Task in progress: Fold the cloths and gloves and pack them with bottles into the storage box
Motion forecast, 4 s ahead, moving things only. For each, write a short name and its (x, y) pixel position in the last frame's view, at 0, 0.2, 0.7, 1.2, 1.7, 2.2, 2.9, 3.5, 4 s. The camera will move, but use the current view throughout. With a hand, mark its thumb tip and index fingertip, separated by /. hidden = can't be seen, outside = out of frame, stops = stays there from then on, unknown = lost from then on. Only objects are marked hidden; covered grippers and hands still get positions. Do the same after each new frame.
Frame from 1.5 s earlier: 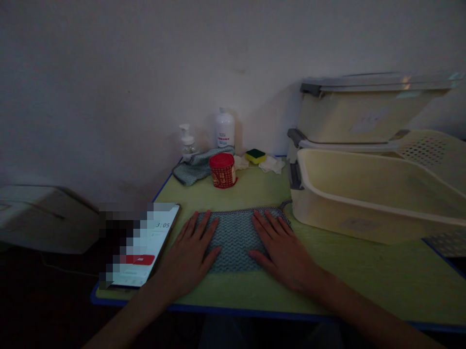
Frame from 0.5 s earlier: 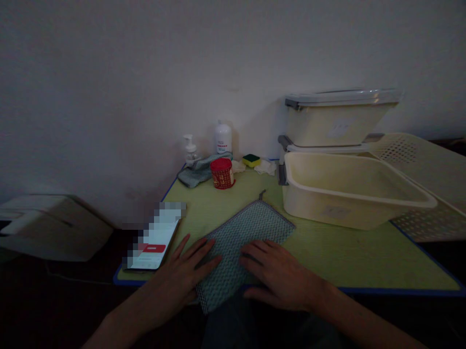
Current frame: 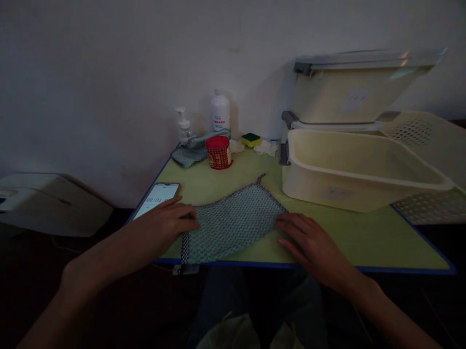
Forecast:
blue-grey mesh dishcloth: (230, 225) (248, 216) (259, 221) (261, 218) (268, 214) (263, 211) (261, 214) (253, 216) (254, 213)
left hand: (179, 222)/(200, 232) (216, 202)/(226, 211) (275, 199)/(272, 204) (273, 199)/(271, 200) (267, 211)/(267, 202) (264, 231)/(263, 202) (261, 241)/(264, 204) (253, 218)/(259, 203) unknown
right hand: (280, 236)/(274, 225) (283, 236)/(273, 225) (293, 232)/(276, 226) (293, 234)/(276, 226) (297, 227)/(283, 218) (288, 224)/(278, 217) (286, 231)/(276, 222) (254, 276)/(247, 248) (255, 273)/(247, 251)

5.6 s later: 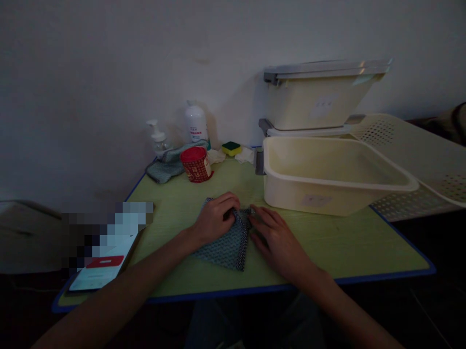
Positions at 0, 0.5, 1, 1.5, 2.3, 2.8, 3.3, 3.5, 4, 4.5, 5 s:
blue-grey mesh dishcloth: (227, 241) (223, 242) (225, 243) (229, 246) (231, 237) (227, 232) (226, 233) (226, 232) (224, 232) (221, 216) (225, 219)
left hand: (227, 211)/(239, 214) (222, 208)/(229, 208) (232, 214)/(242, 211) (239, 221)/(246, 211) (247, 243)/(241, 204) (220, 242)/(228, 215) (220, 243)/(228, 215) (220, 246)/(228, 215) (217, 262)/(228, 220) (205, 228)/(211, 225) (212, 217)/(211, 212)
right hand: (254, 231)/(245, 218) (249, 233)/(238, 221) (249, 234)/(237, 221) (248, 233)/(241, 228) (248, 242)/(236, 233) (233, 258)/(236, 238) (245, 251)/(234, 243) (241, 241)/(237, 240) (240, 235)/(237, 235) (246, 212)/(243, 216) (242, 211)/(241, 205)

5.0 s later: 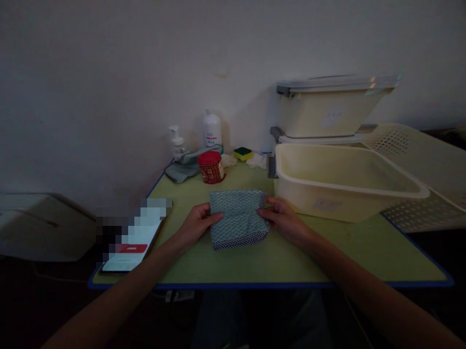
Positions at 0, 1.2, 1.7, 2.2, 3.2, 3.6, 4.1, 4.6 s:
left hand: (227, 215)/(225, 212) (226, 219)/(221, 219) (224, 223)/(229, 220) (226, 225)/(231, 221) (229, 224)/(231, 226) (227, 227)/(234, 227) (230, 222)/(232, 223) (234, 224)/(237, 208)
right hand: (255, 212)/(253, 207) (255, 214)/(253, 217) (253, 219)/(247, 219) (257, 218)/(251, 220) (253, 225)/(254, 228) (252, 226)/(252, 229) (252, 221)/(255, 225) (250, 221)/(242, 213)

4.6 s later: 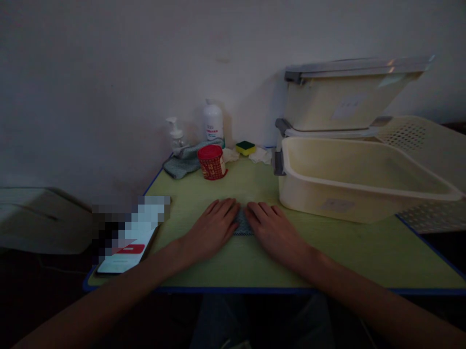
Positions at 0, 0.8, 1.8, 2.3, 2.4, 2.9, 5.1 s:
blue-grey mesh dishcloth: (242, 220) (245, 221) (245, 222) (283, 212) (308, 196) (370, 159) hidden
left hand: (237, 223)/(240, 206) (234, 226)/(238, 206) (231, 224)/(228, 210) (258, 212)/(253, 205) (272, 191)/(269, 187) (329, 137)/(324, 146) (291, 174)/(283, 158)
right hand: (254, 220)/(245, 211) (250, 246)/(248, 209) (266, 223)/(268, 211) (322, 213)/(317, 205) (356, 198)/(355, 191) (414, 161)/(414, 162) unknown

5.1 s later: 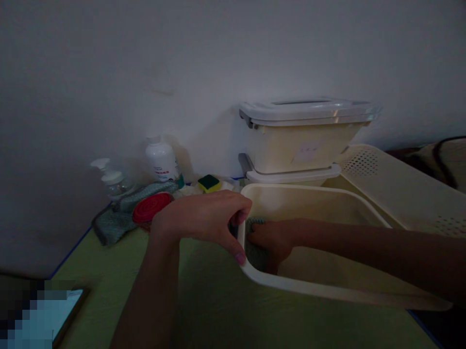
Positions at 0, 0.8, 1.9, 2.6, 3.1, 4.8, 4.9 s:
red patterned canister: (151, 211) (151, 211) (151, 211) (151, 211) (151, 211) (176, 270) (176, 269)
left hand: (245, 258)/(235, 226) (242, 257)/(235, 226) (217, 249)/(208, 251) (204, 252)/(200, 257) (140, 228)/(134, 227) (168, 234)/(191, 236) (166, 233)/(187, 232)

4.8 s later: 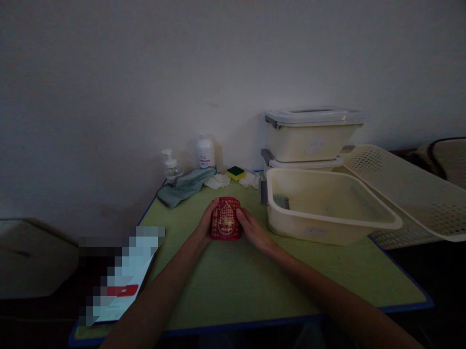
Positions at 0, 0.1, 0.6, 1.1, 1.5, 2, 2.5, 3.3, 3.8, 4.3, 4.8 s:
red patterned canister: (226, 218) (227, 217) (233, 221) (236, 222) (229, 217) (234, 224) (232, 225) (266, 186) (336, 164) (328, 196) (321, 202)
left hand: (220, 197)/(231, 203) (218, 197)/(228, 201) (224, 203)/(230, 194) (222, 210)/(233, 200) (223, 203)/(221, 195) (236, 221)/(229, 193) (228, 212)/(225, 201) (261, 168)/(253, 145) (345, 165)/(334, 127) (327, 207)/(330, 188) (315, 214)/(322, 198)
right hand: (236, 206)/(227, 208) (232, 217)/(228, 204) (241, 229)/(236, 206) (250, 227)/(240, 216) (244, 214)/(231, 217) (235, 237)/(239, 217) (230, 236)/(235, 223) (268, 203)/(259, 184) (348, 176)/(333, 147) (337, 206)/(327, 186) (326, 216)/(324, 201)

